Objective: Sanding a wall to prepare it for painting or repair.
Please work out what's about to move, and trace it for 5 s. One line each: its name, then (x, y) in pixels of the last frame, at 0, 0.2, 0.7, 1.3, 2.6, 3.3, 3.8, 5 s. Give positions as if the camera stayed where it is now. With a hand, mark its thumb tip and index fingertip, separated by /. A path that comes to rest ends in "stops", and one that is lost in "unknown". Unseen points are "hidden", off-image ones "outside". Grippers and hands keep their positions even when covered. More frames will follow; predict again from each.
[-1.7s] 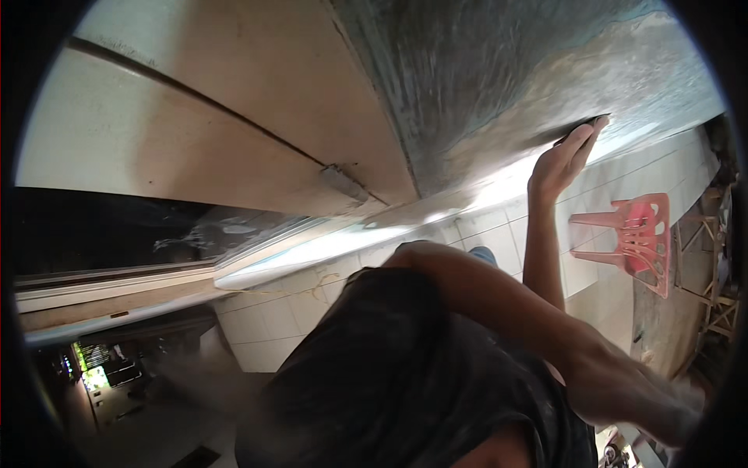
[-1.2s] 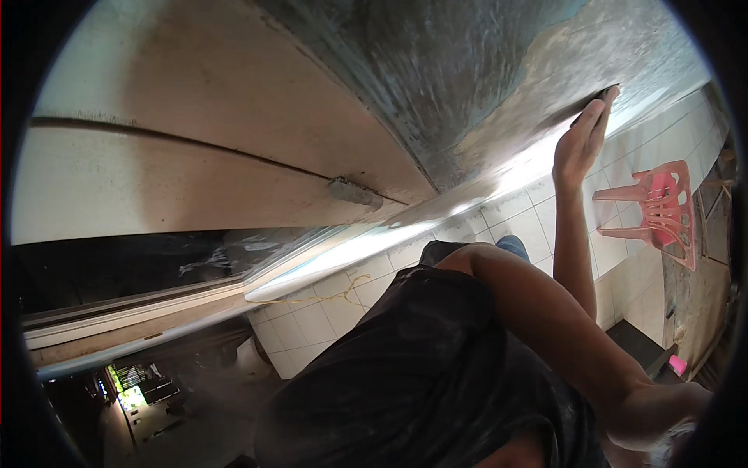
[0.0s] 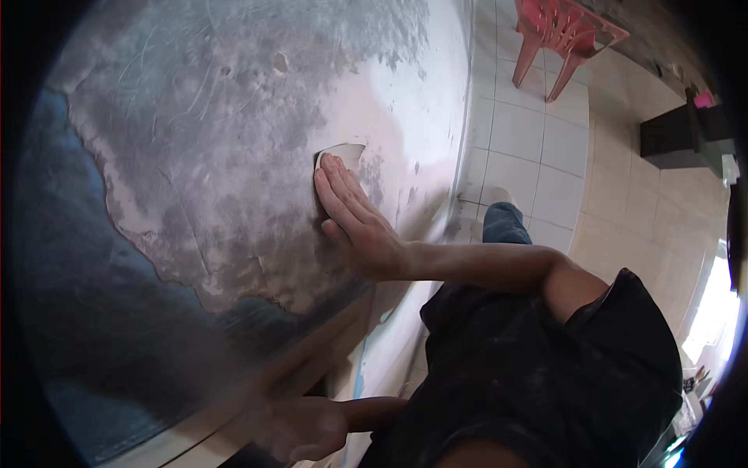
folded piece of sandpaper: (338, 167) (336, 124) (335, 172) (356, 88) (324, 147) (306, 133) (338, 154) (340, 143)
left hand: (288, 452)/(276, 428) (297, 427)/(282, 395) (288, 404)/(293, 373) (287, 403)/(294, 369) (277, 395)/(294, 369) stops
right hand: (323, 198)/(320, 145) (315, 187)/(316, 128) (315, 223)/(312, 166) (328, 146)/(336, 92) (309, 219)/(304, 156) (299, 217)/(286, 151) (327, 211)/(315, 160) (323, 205)/(311, 155)

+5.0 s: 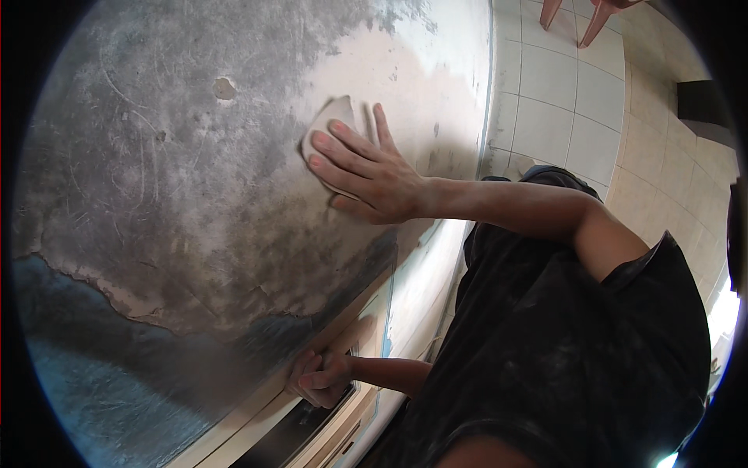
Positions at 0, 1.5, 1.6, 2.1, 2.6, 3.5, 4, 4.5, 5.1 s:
folded piece of sandpaper: (331, 138) (328, 90) (326, 152) (319, 83) (360, 54) (308, 48) (296, 80) (312, 167) (241, 160)
left hand: (296, 387)/(316, 359) (293, 384)/(314, 358) (292, 383)/(313, 357) (292, 380)/(311, 356) (288, 373)/(309, 354) (292, 375)/(313, 354) (294, 382)/(315, 357) stops
right hand: (324, 204)/(298, 164) (313, 159)/(304, 98) (324, 196)/(304, 147) (309, 136)/(300, 75) (332, 91)/(337, 40) (294, 127)/(282, 64) (296, 151)/(279, 97) (321, 217)/(291, 191) (275, 238)/(234, 209)

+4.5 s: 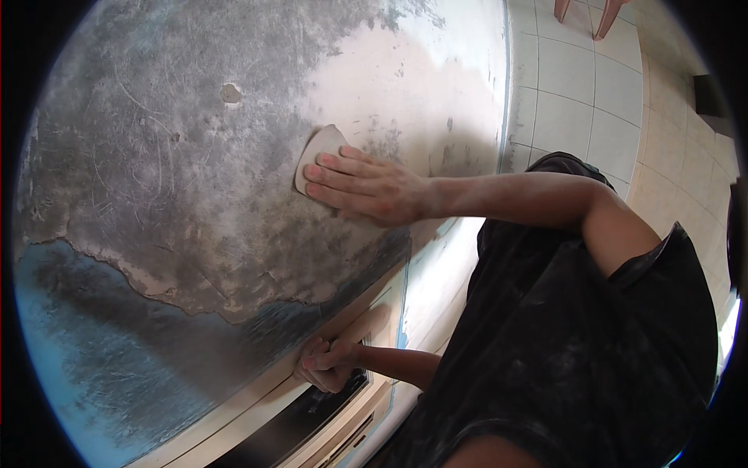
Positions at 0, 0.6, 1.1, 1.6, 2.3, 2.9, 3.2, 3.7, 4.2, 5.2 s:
folded piece of sandpaper: (321, 159) (254, 153) (289, 176) (356, 179) (302, 182) (343, 171) (349, 157) (323, 155) (315, 184) (326, 154)
right hand: (331, 207)/(300, 181) (286, 227)/(246, 198) (336, 223)/(299, 213) (368, 219)/(337, 206) (344, 224)/(305, 212) (357, 211)/(326, 197) (358, 200)/(328, 188) (345, 205)/(309, 188) (347, 233)/(310, 221) (343, 198)/(314, 172)

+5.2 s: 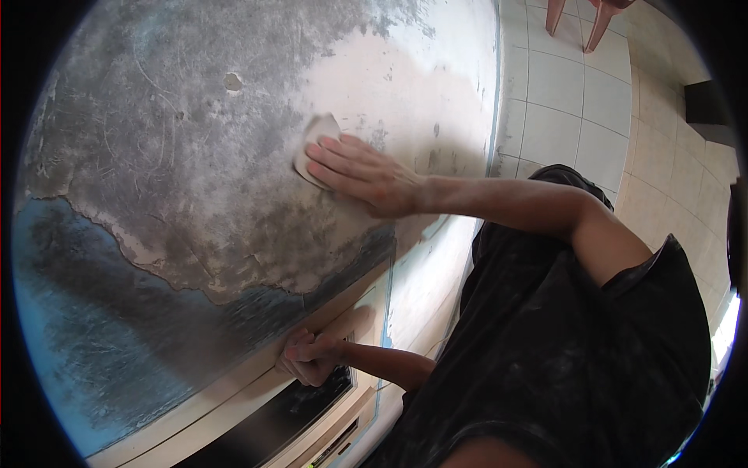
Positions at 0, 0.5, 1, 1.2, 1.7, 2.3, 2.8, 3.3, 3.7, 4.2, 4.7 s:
folded piece of sandpaper: (318, 147) (314, 134) (312, 134) (317, 139) (311, 113) (320, 109) (308, 98) (316, 136) (317, 110) (341, 48) (314, 111)
left hand: (282, 353)/(307, 335) (280, 352)/(308, 335) (280, 352)/(308, 335) (280, 352)/(307, 334) (282, 353)/(308, 335) (282, 354)/(307, 336) (282, 354)/(306, 336) (282, 352)/(308, 335) (283, 352)/(307, 335) (279, 346)/(297, 327) (286, 328)/(306, 312)
right hand: (332, 192)/(305, 163) (330, 181)/(305, 158) (313, 192)/(294, 143) (316, 201)/(291, 152) (297, 175)/(279, 125) (320, 156)/(297, 113) (304, 155)/(280, 105) (313, 171)/(288, 130) (311, 147)/(298, 99) (310, 95)/(317, 43) (303, 144)/(288, 97)

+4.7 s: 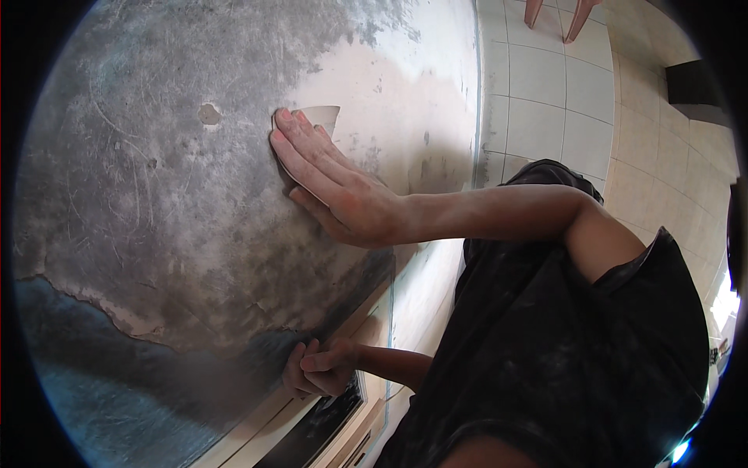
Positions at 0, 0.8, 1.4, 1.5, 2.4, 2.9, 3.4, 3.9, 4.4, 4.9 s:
folded piece of sandpaper: (306, 133) (325, 129) (339, 102) (329, 104) (342, 127) (345, 79) (332, 118) (332, 132) (352, 87) (338, 142)
right hand: (297, 172)/(276, 119) (311, 159)/(297, 103) (319, 113)/(327, 59) (316, 136)/(309, 79) (326, 151)/(328, 95) (313, 141)/(310, 85) (316, 170)/(308, 114) (332, 162)/(311, 116) (334, 130)/(324, 77) (326, 173)/(312, 126)

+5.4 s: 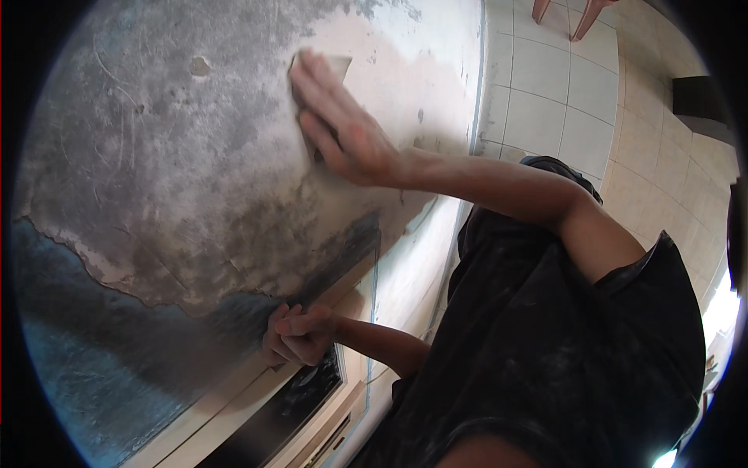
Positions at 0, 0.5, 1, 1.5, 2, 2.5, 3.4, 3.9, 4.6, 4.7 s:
folded piece of sandpaper: (321, 77) (323, 88) (312, 106) (317, 68) (309, 98) (311, 92) (302, 59) (292, 132) (252, 110) (260, 130)
right hand: (304, 125)/(299, 71) (306, 131)/(307, 74) (298, 159)/(285, 107) (295, 131)/(285, 77) (293, 156)/(280, 100) (294, 147)/(282, 94) (276, 133)/(273, 70) (284, 199)/(261, 148) (252, 185)/(224, 125) (263, 194)/(229, 143)

